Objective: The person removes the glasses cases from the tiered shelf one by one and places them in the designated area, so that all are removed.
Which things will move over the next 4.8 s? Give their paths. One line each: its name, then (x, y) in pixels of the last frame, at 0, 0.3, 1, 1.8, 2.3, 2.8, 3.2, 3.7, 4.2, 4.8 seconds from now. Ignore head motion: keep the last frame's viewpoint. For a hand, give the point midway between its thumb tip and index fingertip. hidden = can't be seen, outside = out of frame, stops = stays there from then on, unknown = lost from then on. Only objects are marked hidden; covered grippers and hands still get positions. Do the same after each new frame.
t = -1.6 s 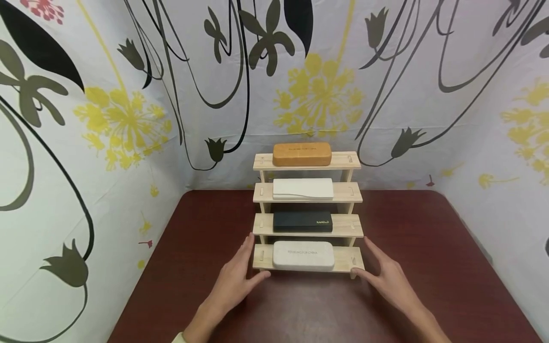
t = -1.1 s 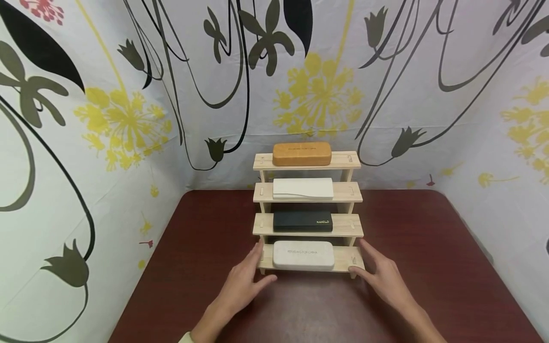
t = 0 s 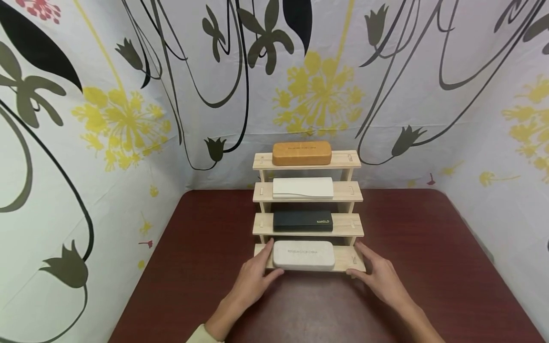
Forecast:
white rounded glasses case: (304, 254) (304, 254) (304, 255) (305, 254) (306, 254) (307, 256) (303, 252) (294, 243) (271, 235) (241, 224)
left hand: (283, 254) (285, 253) (286, 253) (288, 255) (289, 254) (289, 255) (284, 252) (272, 245) (249, 239) (219, 233)

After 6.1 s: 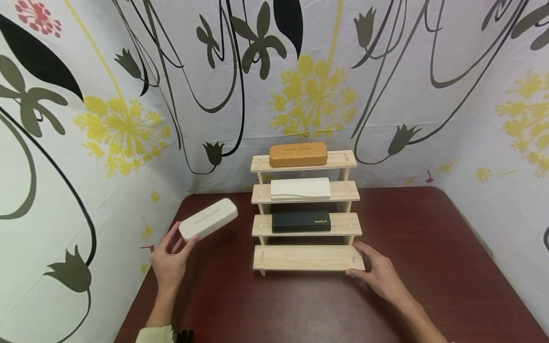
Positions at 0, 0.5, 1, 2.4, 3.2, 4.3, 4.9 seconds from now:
left hand: (192, 229) (194, 228) (197, 225) (195, 227) (193, 232) (191, 222) (206, 205)

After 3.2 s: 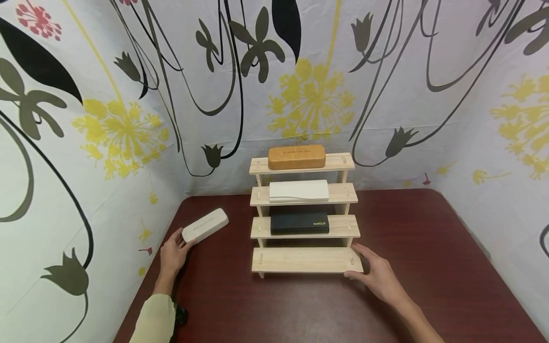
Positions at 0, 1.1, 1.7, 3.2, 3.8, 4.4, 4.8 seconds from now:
left hand: (191, 234) (189, 224) (205, 207) (271, 220) (280, 222) stops
right hand: (352, 258) (353, 258) (353, 254) (356, 230) (352, 226) stops

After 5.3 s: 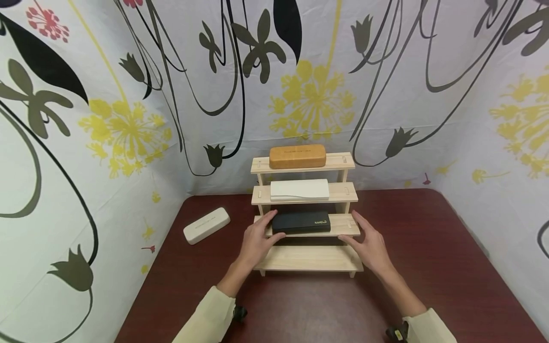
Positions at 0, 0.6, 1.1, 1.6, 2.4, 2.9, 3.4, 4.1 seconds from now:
black glasses case: (301, 222) (302, 224) (300, 226) (295, 228) (271, 229) (251, 232) (236, 233) (221, 234)
left hand: (286, 222) (287, 225) (283, 226) (278, 229) (254, 233) (234, 237) (218, 241) (204, 244)

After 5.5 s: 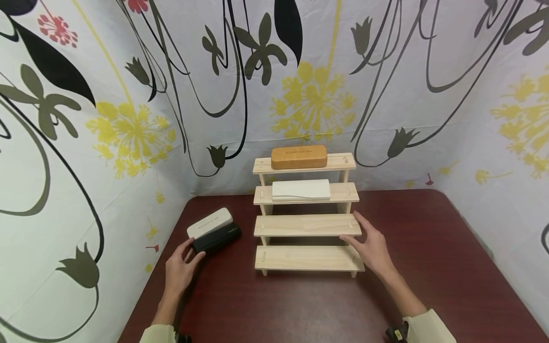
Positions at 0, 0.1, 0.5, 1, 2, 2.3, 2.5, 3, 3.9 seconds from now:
left hand: (203, 246) (204, 245) (204, 245) (201, 246) (202, 242) (203, 242) (202, 241) (200, 240) (202, 231)

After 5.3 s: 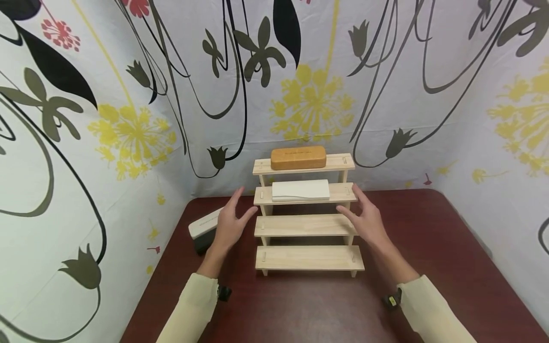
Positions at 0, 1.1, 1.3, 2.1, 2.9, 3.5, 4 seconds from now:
left hand: (255, 197) (276, 194) (277, 194) (283, 191) stops

